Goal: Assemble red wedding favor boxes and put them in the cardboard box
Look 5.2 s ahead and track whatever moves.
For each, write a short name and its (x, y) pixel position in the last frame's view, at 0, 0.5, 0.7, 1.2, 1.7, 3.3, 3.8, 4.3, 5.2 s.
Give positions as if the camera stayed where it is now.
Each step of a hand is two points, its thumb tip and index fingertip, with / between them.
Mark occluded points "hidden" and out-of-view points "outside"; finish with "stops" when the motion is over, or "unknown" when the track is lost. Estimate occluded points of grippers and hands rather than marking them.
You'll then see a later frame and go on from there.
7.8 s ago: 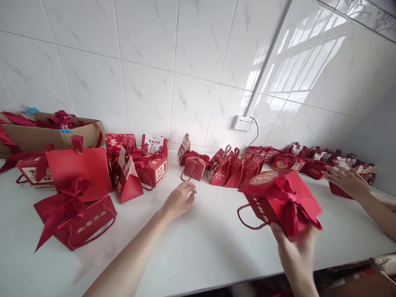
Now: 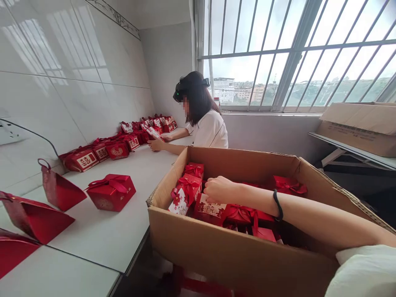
right hand: (208, 200)/(211, 200) (206, 204)/(208, 207) (211, 205)/(214, 203) (67, 252)/(87, 246) unknown

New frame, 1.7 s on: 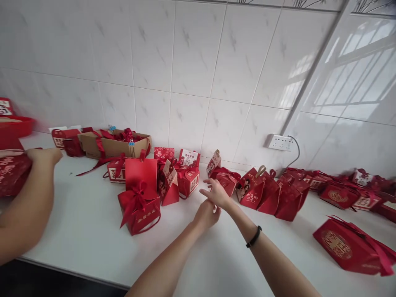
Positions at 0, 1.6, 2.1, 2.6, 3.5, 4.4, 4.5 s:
red favor box with bow, gold characters and cream label: (188, 181) (226, 199) (230, 187) (231, 185) (228, 189) (214, 195) (213, 194)
left hand: (216, 209)/(220, 210) (212, 191)/(211, 183) (207, 187)/(209, 186) (220, 193)/(214, 203) (223, 208)/(215, 216) (216, 193)/(205, 175) (218, 196)/(207, 177)

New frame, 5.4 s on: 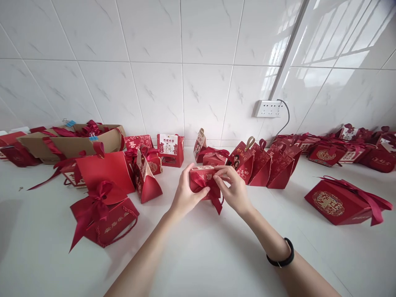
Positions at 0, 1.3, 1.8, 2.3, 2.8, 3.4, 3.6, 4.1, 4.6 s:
left hand: (207, 186)/(194, 164) (200, 174)/(197, 171) (196, 171)/(189, 167) (197, 174)/(189, 171) (194, 172)/(190, 172) (195, 172)/(192, 173) (195, 172)/(192, 173) (192, 171)/(187, 172) (196, 179)/(198, 176)
right hand: (216, 176)/(215, 178) (215, 175)/(220, 179) (219, 168)/(222, 171) (225, 167)/(224, 169) (225, 167)/(225, 170) (223, 167)/(223, 171) (214, 184)/(217, 164) (208, 199)/(212, 162) (209, 195)/(216, 159)

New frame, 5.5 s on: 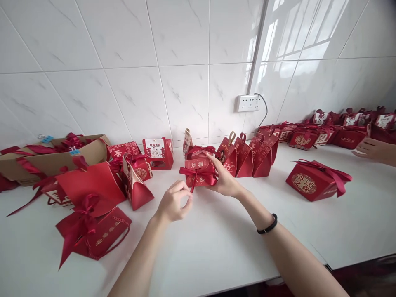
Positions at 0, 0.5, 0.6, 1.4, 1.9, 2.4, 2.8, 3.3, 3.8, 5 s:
red favor box with bow, gold characters and cream label: (200, 172) (197, 168) (197, 168) (188, 182) (187, 181) (191, 182) (190, 181) (189, 180) (187, 181) (191, 183)
left hand: (189, 198)/(192, 202) (176, 186)/(179, 195) (165, 179)/(171, 183) (191, 183)/(186, 172) (195, 182)/(183, 171) (194, 181)/(179, 171) (191, 180)/(178, 170) (189, 178)/(176, 169) (182, 177)/(181, 174) (170, 177)/(173, 179)
right hand: (203, 185)/(204, 153) (204, 179)/(205, 155) (204, 179)/(206, 156) (197, 194)/(199, 160) (195, 188)/(203, 180) (199, 191)/(204, 194) (203, 196)/(213, 196) (203, 198)/(212, 197) (197, 176)/(200, 183) (200, 200)/(199, 160)

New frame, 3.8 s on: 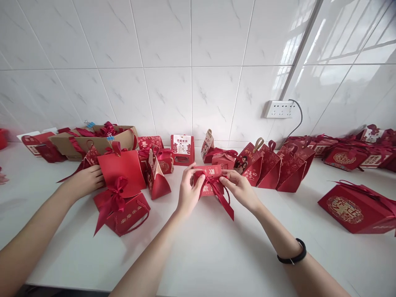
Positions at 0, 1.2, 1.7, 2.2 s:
red favor box with bow, gold characters and cream label: (208, 180) (211, 183) (361, 253) hidden
left hand: (203, 175)/(202, 172) (192, 173)/(193, 176) (208, 178)/(205, 182) outside
right hand: (219, 176)/(220, 184) (218, 201)/(222, 161) outside unknown

